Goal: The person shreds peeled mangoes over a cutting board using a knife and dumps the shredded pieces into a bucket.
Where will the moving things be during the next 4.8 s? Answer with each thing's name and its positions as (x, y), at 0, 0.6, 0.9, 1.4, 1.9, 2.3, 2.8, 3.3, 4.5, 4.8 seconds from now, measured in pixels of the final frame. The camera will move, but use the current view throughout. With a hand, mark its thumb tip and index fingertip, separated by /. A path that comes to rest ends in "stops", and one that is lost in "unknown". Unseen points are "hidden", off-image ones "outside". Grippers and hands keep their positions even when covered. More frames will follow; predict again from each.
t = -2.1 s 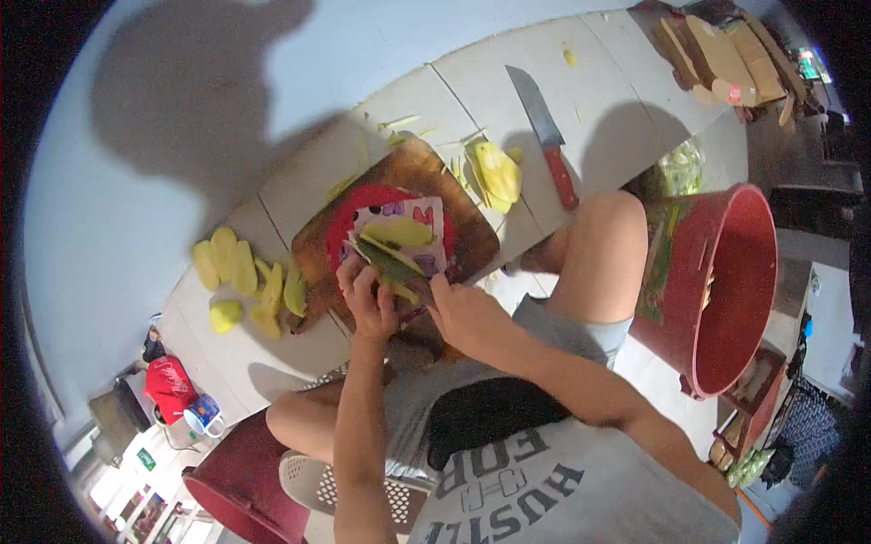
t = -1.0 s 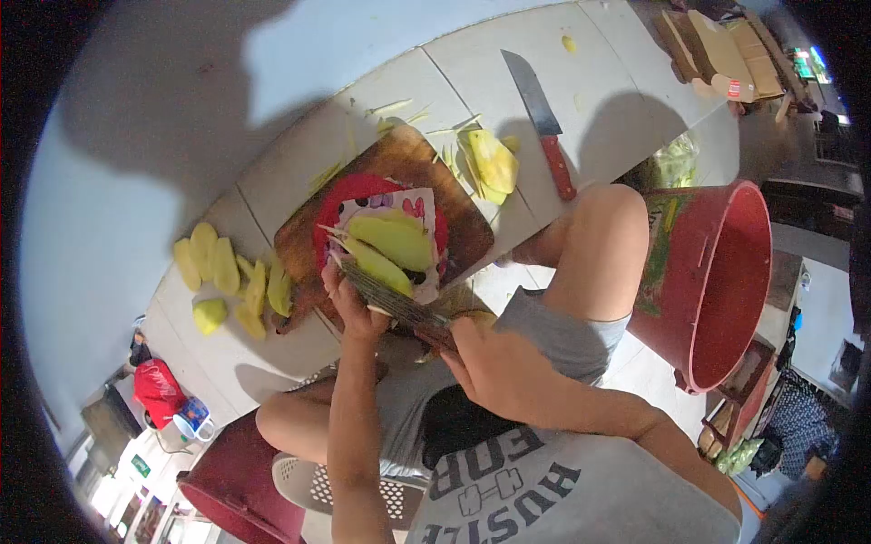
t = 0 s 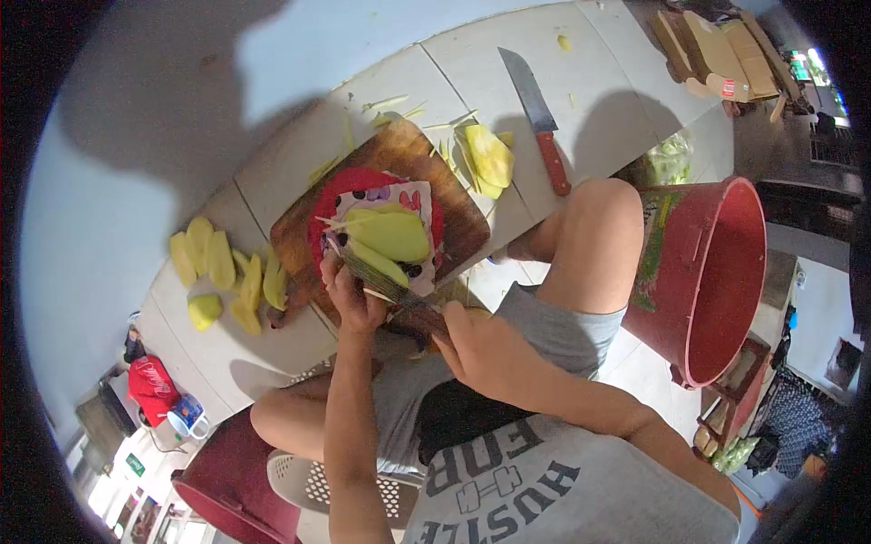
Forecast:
wooden-handled cleaver: (389, 290) (398, 287) (425, 274) (481, 281) (489, 278) (446, 254) (443, 254) (434, 245) (424, 243) (400, 241)
bunch of cut mango slices: (384, 245) (384, 243) (383, 243) (397, 249) (403, 243) (387, 243) (385, 241) (380, 241) (384, 246) (377, 249)
left hand: (379, 278)/(354, 254) (371, 268)/(356, 254) (376, 264)/(360, 246) (431, 275)/(404, 237) (431, 255)/(403, 213) (390, 283)/(382, 264) (387, 283)/(384, 267) (382, 281)/(382, 263) (395, 278)/(382, 255) (380, 282)/(373, 261)
right hand: (435, 341)/(455, 324) (437, 329)/(452, 310) (464, 329)/(479, 305) (513, 336)/(525, 313) (519, 325)/(524, 302) (477, 264)/(476, 275) (475, 263)/(475, 279) (457, 260)/(450, 268) (446, 266)/(444, 271) (428, 283)/(434, 272)

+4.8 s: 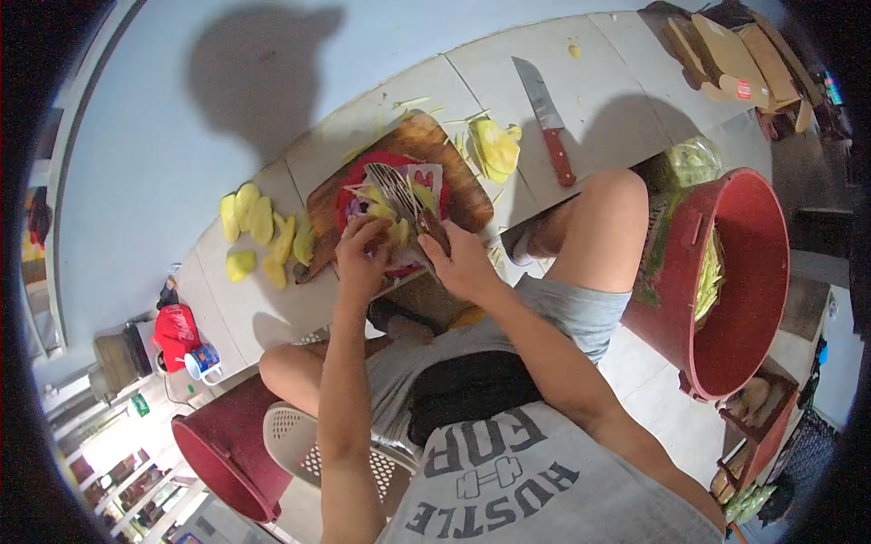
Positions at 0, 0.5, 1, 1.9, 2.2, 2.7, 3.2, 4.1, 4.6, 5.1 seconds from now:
wooden-handled cleaver: (404, 203) (392, 193) (386, 193) (444, 200) (461, 195) (468, 193) (412, 196) (388, 209) (391, 217) (388, 219)
bunch of cut mango slices: (389, 214) (393, 212) (391, 208) (407, 209) (413, 211) (405, 224) (389, 218) (386, 211) stops
left hand: (389, 243)/(384, 223) (384, 235)/(379, 220) (385, 237)/(369, 216) (399, 234)/(409, 205) (411, 233)/(419, 194) (421, 237)/(413, 201) (388, 253)/(377, 229) (392, 242)/(394, 226) stops
right hand: (422, 238)/(434, 236) (408, 227)/(422, 229) (405, 225)/(421, 220) (462, 218)/(473, 229) (475, 214)/(482, 226) (480, 218)/(485, 223) (431, 226)/(451, 218) (423, 236)/(440, 222) (420, 240)/(435, 221) (421, 243)/(437, 229)

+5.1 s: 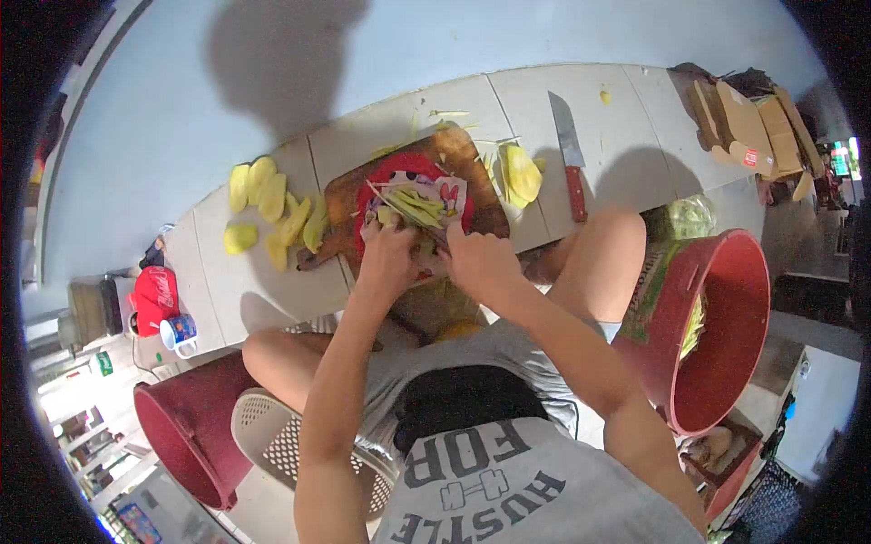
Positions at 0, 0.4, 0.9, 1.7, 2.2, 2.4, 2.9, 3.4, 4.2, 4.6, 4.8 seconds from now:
wooden-handled cleaver: (415, 222) (413, 227) (407, 229) (403, 231) (406, 237) (409, 237) (412, 242) (408, 249) (412, 248) (412, 251) (410, 259)
left hand: (415, 250)/(413, 232) (412, 250)/(415, 235) (412, 251)/(415, 238) (406, 249)/(410, 236) (406, 251)/(408, 241) (404, 250)/(407, 240) (403, 249)/(405, 239) (402, 253)/(403, 246) (399, 260)/(401, 252) (397, 256)/(399, 249) (397, 265)/(399, 257)
right hand: (443, 251)/(461, 240) (440, 257)/(458, 246) (437, 261)/(455, 247) (435, 262)/(451, 247) (437, 267)/(454, 253) (438, 264)/(454, 251) (441, 268)/(456, 253) (436, 279)/(453, 263) (442, 282)/(457, 272) (441, 271)/(456, 262) (434, 289)/(452, 274)

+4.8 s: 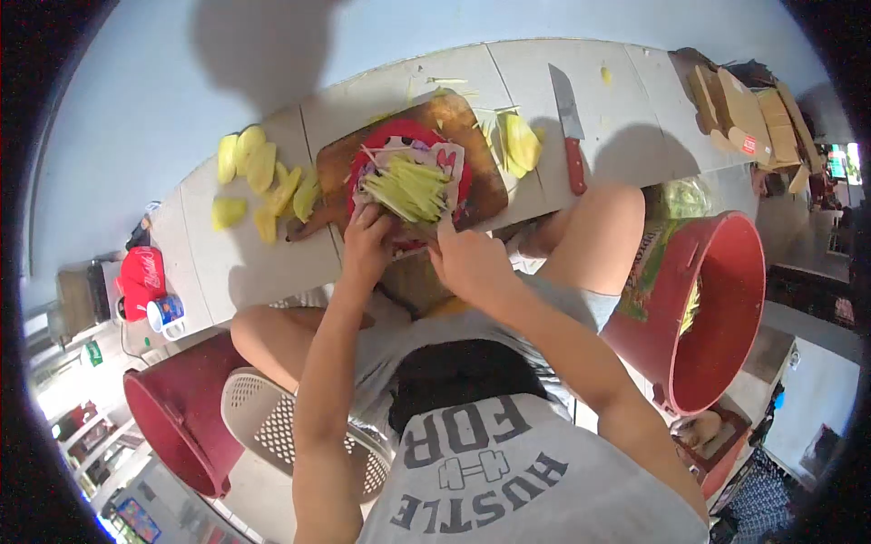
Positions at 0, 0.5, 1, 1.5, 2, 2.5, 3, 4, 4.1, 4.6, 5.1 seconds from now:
wooden-handled cleaver: (406, 224) (404, 222) (406, 221) (403, 224) (403, 226) (430, 188) (413, 102) (560, 49) (639, 94) (797, 282) (773, 266)
red and pink cartoon-print cloth mat: (410, 155) (410, 155) (410, 155) (410, 155) (410, 155) (410, 155) (402, 181) (520, 143) (632, 162) (715, 281) (558, 132)
bunch of cut mango slices: (407, 189) (407, 189) (409, 190) (407, 189) (408, 188) (405, 192) (407, 191) (526, 148) (637, 170) (696, 300) (696, 300)
left hand: (391, 232)/(394, 224) (388, 229)/(393, 218) (387, 230)/(391, 219) (387, 229)/(390, 220) (386, 235)/(388, 225) (372, 226)/(357, 213) (375, 214)/(364, 216) (478, 160)/(476, 144) (615, 171)/(616, 152) (739, 272)/(739, 266) (581, 110)/(583, 100)
right hand: (431, 256)/(450, 241) (432, 256)/(452, 243) (434, 253)/(454, 243) (430, 256)/(451, 244) (425, 255)/(444, 241) (460, 237)/(478, 224) (460, 155)/(463, 147) (606, 142)/(608, 123) (715, 194)/(724, 180) (768, 311)/(781, 312) (751, 303)/(765, 301)

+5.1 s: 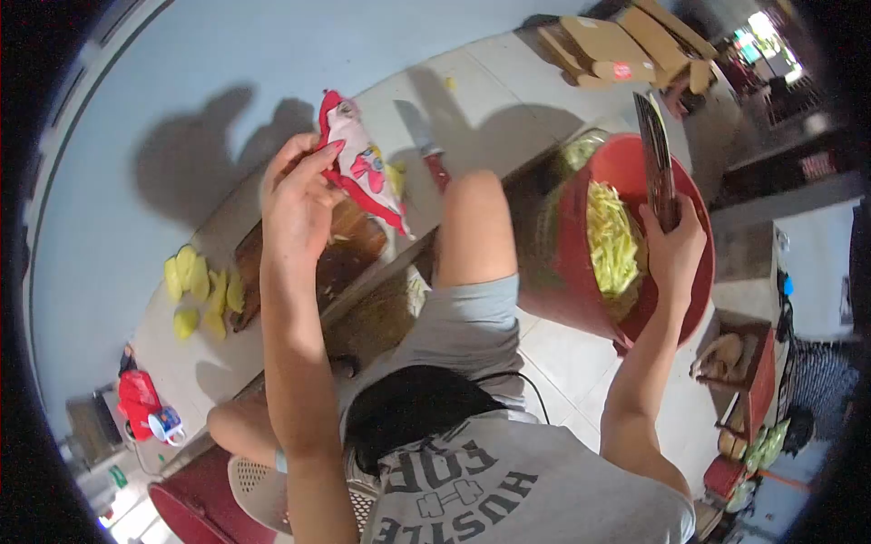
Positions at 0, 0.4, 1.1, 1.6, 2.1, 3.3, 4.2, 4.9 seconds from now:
wooden-handled cleaver: (655, 156) (417, 144) (308, 258) (566, 209) (624, 265) (371, 218) (317, 284) (301, 275)
red and pink cartoon-print cloth mat: (359, 163) (273, 219) (292, 245) (292, 245) (292, 245) (302, 247) stops
peeled mango chunk: (185, 322) (185, 322) (185, 322) (185, 322) (185, 322) (185, 322) (172, 315) (244, 294)
left hand: (324, 146)/(324, 137) (230, 257)/(227, 247) (281, 314)/(289, 284) (467, 228)/(536, 221) (532, 171)/(568, 140) (285, 256)/(280, 250) (180, 290)/(169, 295) (214, 293)/(243, 277)
right hand: (649, 208)/(668, 197) (461, 213)/(475, 184) (344, 291)/(330, 270) (559, 283)/(569, 258) (618, 320)/(634, 297) (408, 269)/(415, 249) (345, 315)/(348, 291) (329, 303)/(330, 283)

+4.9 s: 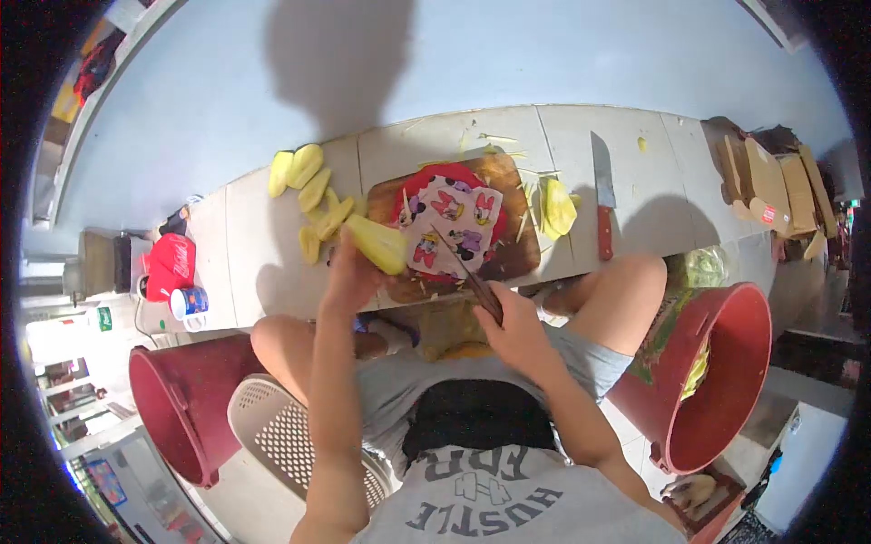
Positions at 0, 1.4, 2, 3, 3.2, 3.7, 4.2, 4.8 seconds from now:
wooden-handled cleaver: (463, 267) (471, 262) (464, 266) (459, 249) stops
peeled mango chunk: (377, 245) (445, 239) (449, 238) (459, 233) (456, 235) (461, 235) (457, 237) (453, 227)
left hand: (344, 227)/(382, 225) (441, 255)/(440, 240) (448, 256)/(438, 227) (450, 257)/(441, 230) (451, 257)/(442, 232) (450, 258)/(441, 234) stops
right hand: (480, 310)/(488, 289) (481, 302)/(498, 297) (480, 317)/(499, 313) (478, 291)/(497, 290) (476, 296)/(493, 294) (471, 288)/(487, 285) (466, 285)/(483, 283) (474, 295)/(492, 291)

